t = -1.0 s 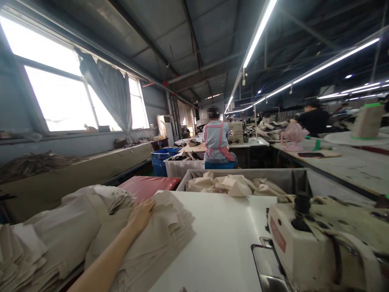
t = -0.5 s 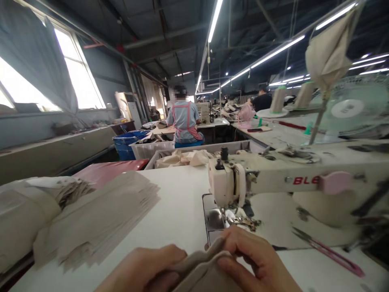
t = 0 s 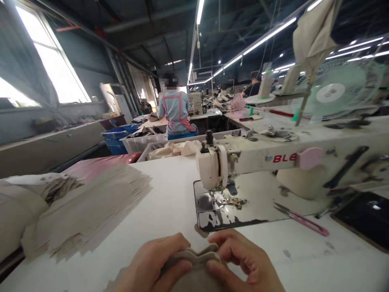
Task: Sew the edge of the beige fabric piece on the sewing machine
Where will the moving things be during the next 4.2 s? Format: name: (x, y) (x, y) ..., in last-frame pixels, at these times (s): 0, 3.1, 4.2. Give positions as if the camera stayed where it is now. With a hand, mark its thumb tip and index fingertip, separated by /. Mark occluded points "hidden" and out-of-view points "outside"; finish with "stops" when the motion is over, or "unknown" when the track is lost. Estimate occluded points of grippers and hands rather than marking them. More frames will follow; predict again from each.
beige fabric piece: (194, 274) (172, 216) (176, 223)
right hand: (210, 260)/(217, 274) (223, 208)/(216, 213) (220, 216)/(219, 215)

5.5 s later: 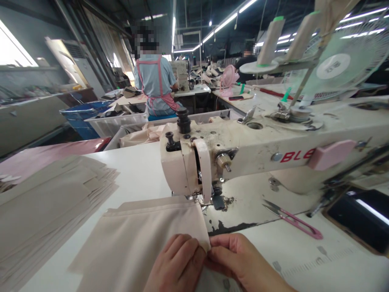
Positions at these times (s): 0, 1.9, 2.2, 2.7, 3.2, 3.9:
beige fabric piece: (143, 247) (169, 243) (168, 245) (167, 244) (169, 242) (177, 249)
left hand: (202, 258)/(206, 255) (185, 246)/(195, 236) (200, 244)/(192, 231) (197, 238)/(199, 230) (201, 237)/(210, 229) (194, 213)/(197, 217)
right hand: (202, 258)/(204, 271) (208, 243)/(199, 229) (200, 226)/(197, 223) (206, 235)/(197, 223) (205, 225)/(198, 224) (201, 214)/(206, 226)

